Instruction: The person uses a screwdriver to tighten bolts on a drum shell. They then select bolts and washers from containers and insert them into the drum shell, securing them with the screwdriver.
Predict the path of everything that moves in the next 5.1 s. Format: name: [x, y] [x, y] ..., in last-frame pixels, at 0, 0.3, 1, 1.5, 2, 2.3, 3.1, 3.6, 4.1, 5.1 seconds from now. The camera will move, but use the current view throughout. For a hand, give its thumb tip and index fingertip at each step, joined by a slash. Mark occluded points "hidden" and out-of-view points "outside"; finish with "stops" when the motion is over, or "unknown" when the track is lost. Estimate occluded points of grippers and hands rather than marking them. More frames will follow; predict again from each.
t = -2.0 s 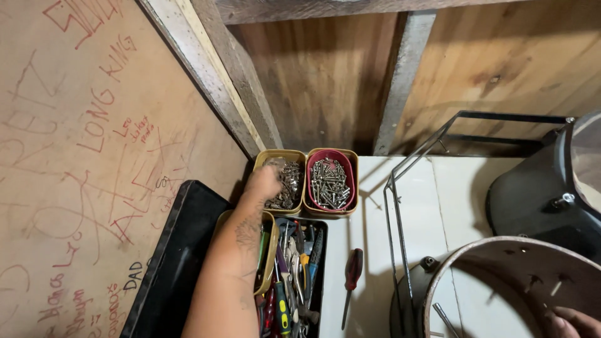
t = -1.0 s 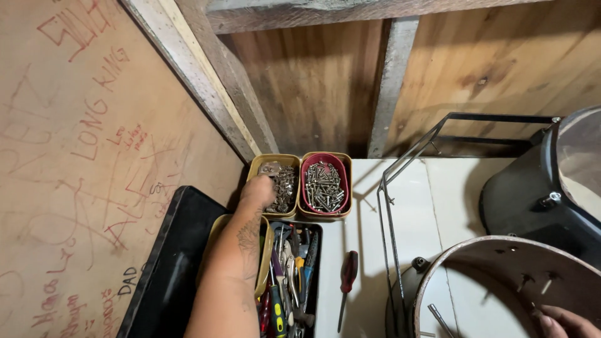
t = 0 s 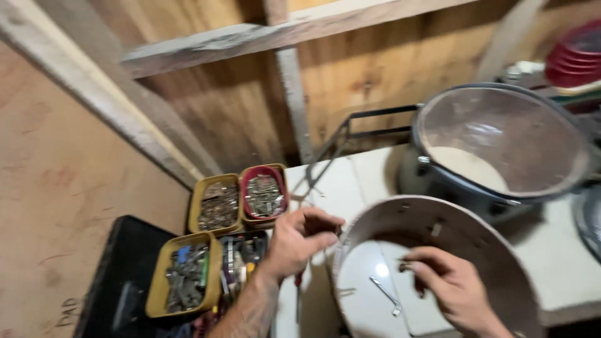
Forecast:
small metal bolt: [404, 265] [430, 279] [484, 336] outside [398, 320] [391, 307] [357, 321] [359, 324] [355, 317] [354, 317]
small metal washers: [337, 230] [433, 278] outside outside outside outside outside outside outside outside
left hand: [337, 236]/[335, 222] [442, 287]/[438, 268] outside outside outside/[395, 334] outside/[359, 335] outside outside outside outside/[343, 333]
right hand: [414, 264]/[406, 260] [445, 282]/[435, 277] [476, 325]/[465, 314] outside/[415, 333] [407, 328]/[397, 314] [397, 310]/[387, 292] [357, 316]/[354, 312] [359, 318]/[359, 319] [364, 316]/[355, 311] [360, 314]/[354, 309]

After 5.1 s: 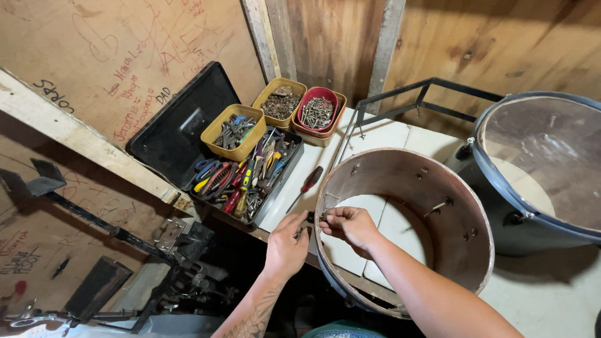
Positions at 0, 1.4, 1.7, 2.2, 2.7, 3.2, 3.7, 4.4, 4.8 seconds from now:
red and black screwdriver: [304, 189] [304, 189] [304, 189] [304, 189] [304, 189] [303, 187] [305, 187] [307, 179] [389, 198]
left hand: [304, 230]/[306, 212] [305, 234]/[306, 213] [305, 235]/[305, 213] [305, 237]/[306, 213] [304, 238]/[306, 212] [292, 220]/[292, 209] [287, 216]/[290, 215] [289, 218]/[282, 222] [312, 208]/[303, 198]
right hand: [327, 217]/[326, 215] [326, 216]/[324, 227] [326, 215]/[324, 227] [329, 214]/[328, 230] [327, 218]/[324, 231] [337, 202]/[340, 217] [349, 197]/[351, 210] [366, 177]/[367, 161] [411, 190]/[418, 185]

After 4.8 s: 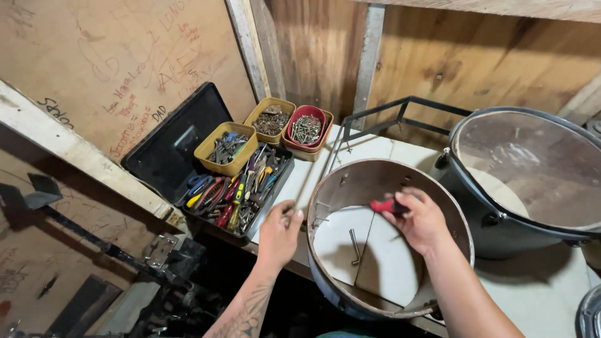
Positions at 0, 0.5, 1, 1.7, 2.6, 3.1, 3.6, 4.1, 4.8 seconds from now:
red and black screwdriver: [376, 206] [364, 218] [363, 219] [362, 230] stops
left hand: [304, 215]/[294, 207] [301, 241]/[296, 219] [303, 241]/[296, 217] [389, 228]/[388, 218] [386, 244]/[382, 222] [390, 237]/[383, 225] [387, 237]/[383, 224] [386, 238]/[382, 223] [384, 244]/[382, 219]
right hand: [396, 196]/[402, 192] [383, 205]/[392, 205] [385, 208]/[387, 210] [383, 220]/[387, 236] [386, 222]/[391, 224] [390, 224]/[393, 218] [393, 220]/[394, 217] [392, 218]/[393, 217] [391, 224]/[395, 223]

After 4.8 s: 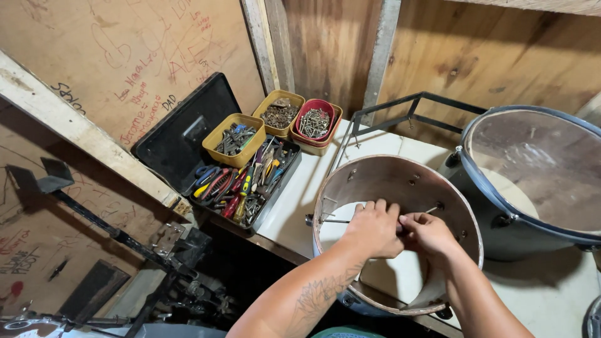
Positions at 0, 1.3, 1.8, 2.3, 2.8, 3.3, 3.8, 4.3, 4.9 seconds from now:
left hand: [393, 241]/[391, 216] [389, 229]/[392, 216] [387, 240]/[392, 219] [389, 236]/[393, 216] [393, 241]/[393, 217] [390, 243]/[390, 216] [396, 237]/[387, 222] stops
right hand: [400, 221]/[403, 221] [401, 207]/[401, 225] [401, 217]/[402, 243] [402, 214]/[404, 231] [399, 221]/[401, 225] [399, 223]/[399, 225] [400, 221]/[401, 220] [397, 215]/[400, 223] [402, 218]/[400, 221]

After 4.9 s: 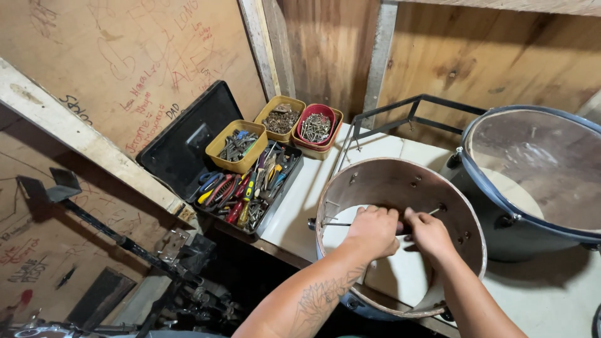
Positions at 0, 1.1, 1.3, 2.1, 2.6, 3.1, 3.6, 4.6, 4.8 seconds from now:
left hand: [393, 237]/[390, 222] [391, 235]/[395, 219] [393, 237]/[394, 223] [355, 221]/[353, 199] [305, 235]/[309, 215] [304, 235]/[309, 215] [305, 237]/[308, 215] stops
right hand: [403, 219]/[402, 222] [404, 219]/[406, 234] [400, 218]/[402, 226] [400, 220]/[394, 225] [396, 238]/[394, 221] [397, 225]/[393, 227] [397, 226]/[393, 231] [397, 217]/[393, 230] [395, 227]/[393, 220]

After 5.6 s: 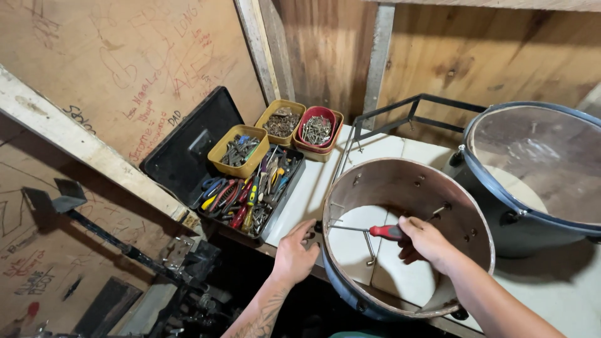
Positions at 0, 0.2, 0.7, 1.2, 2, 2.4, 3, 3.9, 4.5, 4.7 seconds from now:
red and black screwdriver: [374, 231] [375, 227] [374, 227] [374, 226] [374, 223] [394, 219] [380, 223] [377, 226] stops
right hand: [399, 222]/[397, 231] [398, 226]/[396, 224] [400, 220]/[397, 230] [396, 240]/[396, 220] [396, 231]/[394, 217] [403, 220]/[410, 205] [406, 229]/[404, 214] [401, 231]/[399, 216] [400, 242]/[396, 224] [401, 234]/[396, 226]

